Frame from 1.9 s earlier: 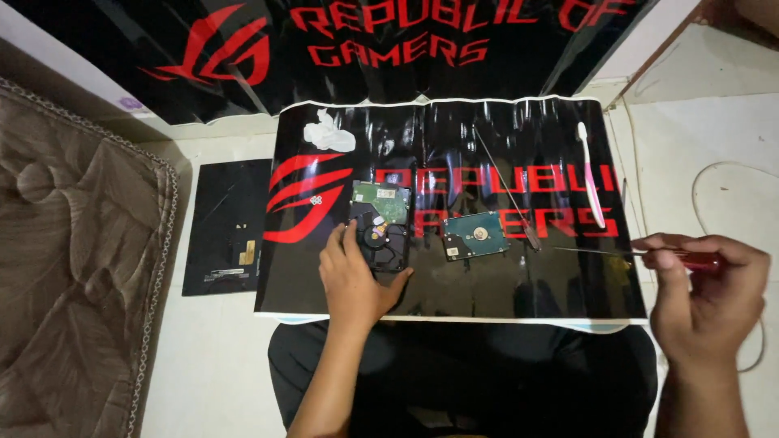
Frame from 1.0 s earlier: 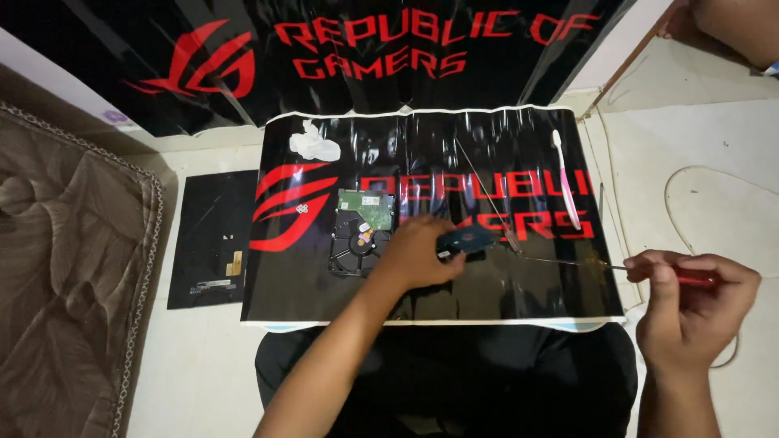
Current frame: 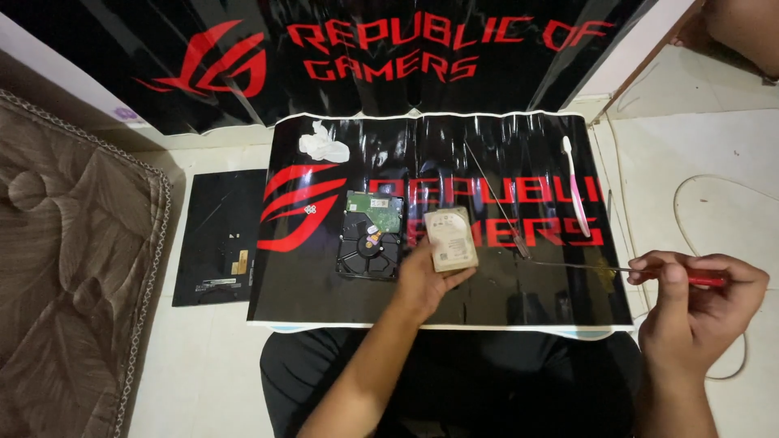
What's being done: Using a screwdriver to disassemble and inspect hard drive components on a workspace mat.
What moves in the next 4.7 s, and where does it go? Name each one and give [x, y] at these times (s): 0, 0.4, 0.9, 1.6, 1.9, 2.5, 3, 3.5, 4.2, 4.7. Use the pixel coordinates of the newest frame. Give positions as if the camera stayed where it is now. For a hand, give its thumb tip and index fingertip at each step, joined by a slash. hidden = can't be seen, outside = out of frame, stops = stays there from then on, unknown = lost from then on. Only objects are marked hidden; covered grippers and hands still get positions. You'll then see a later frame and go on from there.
small hard drive with teal circuit board: [450, 238] [455, 235] [457, 239] [458, 238] [451, 261] stops
red-handled screwdriver: [633, 270] [638, 268] [631, 268] [630, 269] [625, 273] [547, 273] [445, 225] [441, 210] [441, 210] [438, 204]
left hand: [436, 249]/[448, 231] [441, 235]/[442, 211] [437, 241]/[444, 200] [436, 234]/[450, 223] [426, 273]/[443, 257] [446, 290]/[467, 271] [426, 246]/[432, 239] [431, 231]/[433, 229] stops
right hand: [671, 262]/[705, 266] [682, 262]/[719, 265] [672, 260]/[706, 263] [674, 262]/[708, 263] [665, 266]/[698, 265] [560, 272]/[582, 261] [438, 229]/[445, 208] [433, 214]/[435, 195] [432, 216]/[435, 202] [437, 209]/[452, 201]

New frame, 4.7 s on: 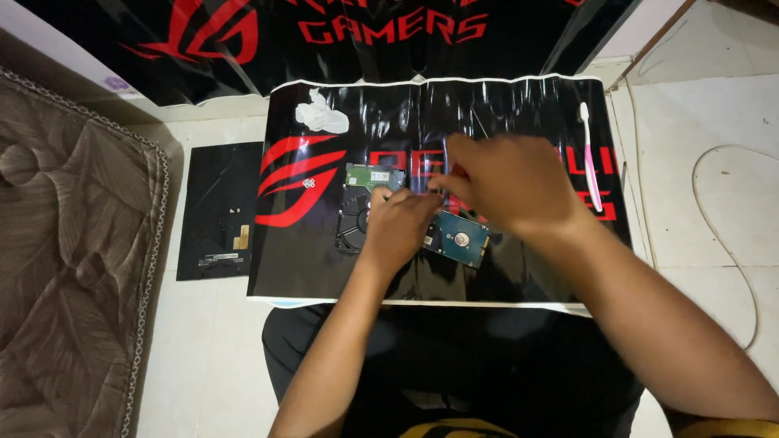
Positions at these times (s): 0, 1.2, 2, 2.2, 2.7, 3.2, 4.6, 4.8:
red-handled screwdriver: [447, 180] [430, 188] [444, 186] [446, 182] [448, 182] [445, 185] [455, 187] [454, 189]
left hand: [437, 205]/[438, 210] [477, 292]/[457, 252] [481, 277]/[469, 252] [483, 278]/[472, 249] [482, 276]/[470, 249] [437, 218]/[435, 212] [432, 204]/[434, 209] [431, 206]/[434, 209]
right hand: [445, 185]/[462, 177] [452, 177]/[479, 179] [440, 194]/[445, 162] [447, 174]/[445, 159] [450, 189]/[447, 157] [444, 186]/[463, 165] [451, 168]/[461, 159] [448, 173]/[455, 161]

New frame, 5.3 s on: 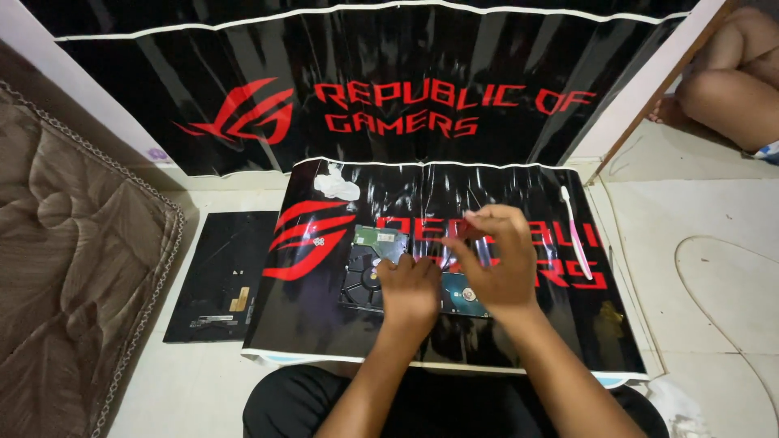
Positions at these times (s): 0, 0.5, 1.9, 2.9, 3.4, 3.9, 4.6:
red-handled screwdriver: [456, 240] [455, 257] [560, 328] [475, 297] [474, 289] [471, 286] [474, 280]
left hand: [436, 264]/[438, 276] [434, 279]/[430, 268] [383, 293]/[385, 285] [451, 315]/[463, 305] stops
right hand: [442, 239]/[467, 220] [451, 243]/[459, 222] [591, 330]/[634, 330] [480, 298]/[489, 282] [466, 284]/[482, 271] [468, 281]/[483, 259] [466, 263]/[480, 260]

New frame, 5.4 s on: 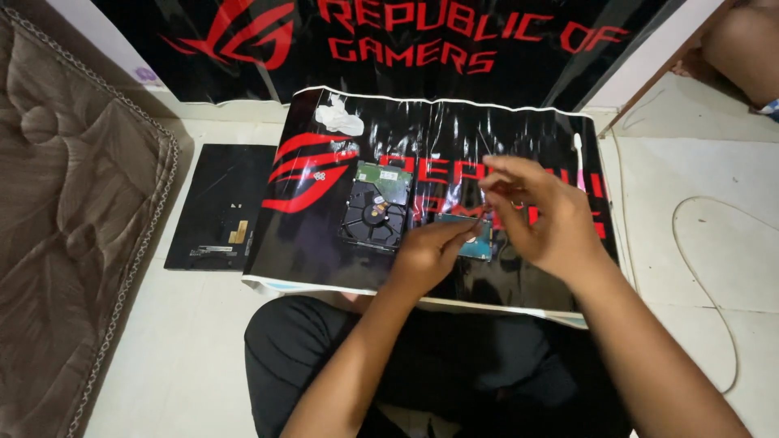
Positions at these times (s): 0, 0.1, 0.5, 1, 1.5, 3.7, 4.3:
left hand: [471, 236]/[477, 224] [471, 237]/[477, 225] [473, 239]/[474, 228] outside outside/[636, 381] unknown
right hand: [483, 197]/[482, 169] [478, 203]/[492, 179] [494, 212]/[489, 195] [482, 209]/[474, 198] [485, 214]/[492, 208] [473, 208]/[464, 179] [478, 199]/[491, 192]

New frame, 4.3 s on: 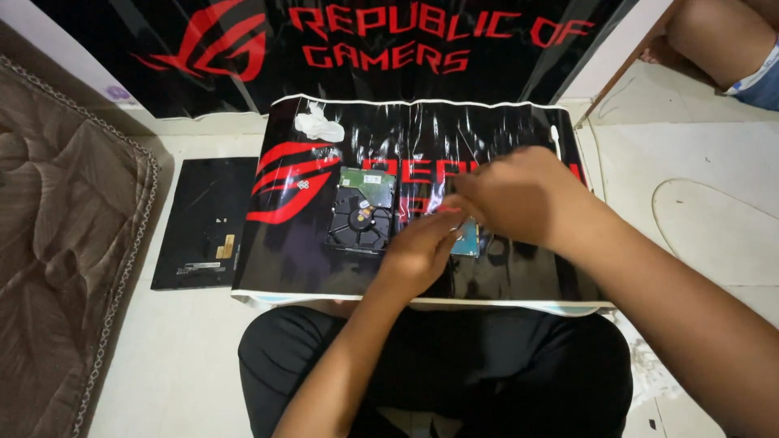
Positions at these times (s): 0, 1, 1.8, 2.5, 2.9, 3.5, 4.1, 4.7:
red-handled screwdriver: [466, 212] [460, 211] [452, 219] [412, 252] [332, 250] [286, 259] [430, 226] [485, 223]
left hand: [459, 234]/[465, 220] [459, 240]/[456, 230] [466, 243]/[450, 238] [450, 248]/[432, 247] [380, 239]/[362, 253] [323, 245]/[306, 259] [440, 237]/[429, 232] [486, 236]/[477, 231]
right hand: [454, 206]/[467, 197] [469, 216]/[456, 192] [448, 261]/[454, 252] [443, 257]/[452, 244] [418, 246]/[423, 244] [380, 236]/[381, 232] [446, 238]/[444, 182] [488, 218]/[487, 203]

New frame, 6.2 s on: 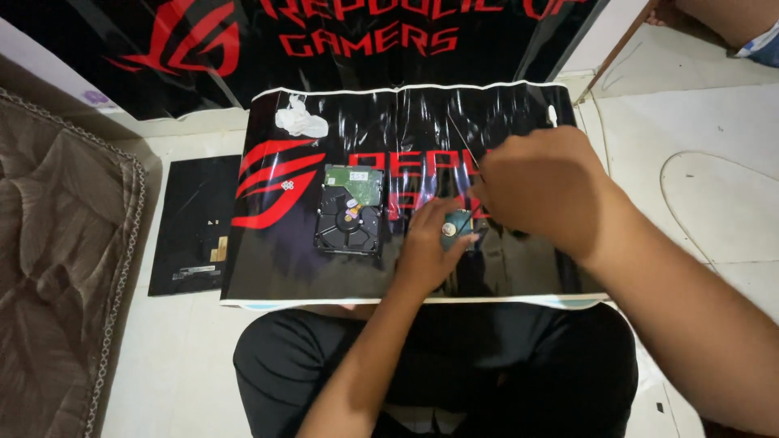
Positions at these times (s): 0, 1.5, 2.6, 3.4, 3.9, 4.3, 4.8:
red-handled screwdriver: [478, 204] [465, 203] [470, 192] [444, 205] [245, 297] [273, 283] [391, 240]
left hand: [478, 239]/[462, 207] [469, 227]/[464, 216] [468, 221]/[461, 211] [469, 221]/[453, 220] [308, 271]/[294, 294] [326, 269]/[308, 287] [416, 245]/[397, 242]
right hand: [487, 182]/[519, 202] [468, 206]/[461, 199] [492, 208]/[480, 175] [468, 242]/[469, 235] [375, 240]/[375, 232] [371, 236]/[370, 232] [417, 248]/[409, 183]

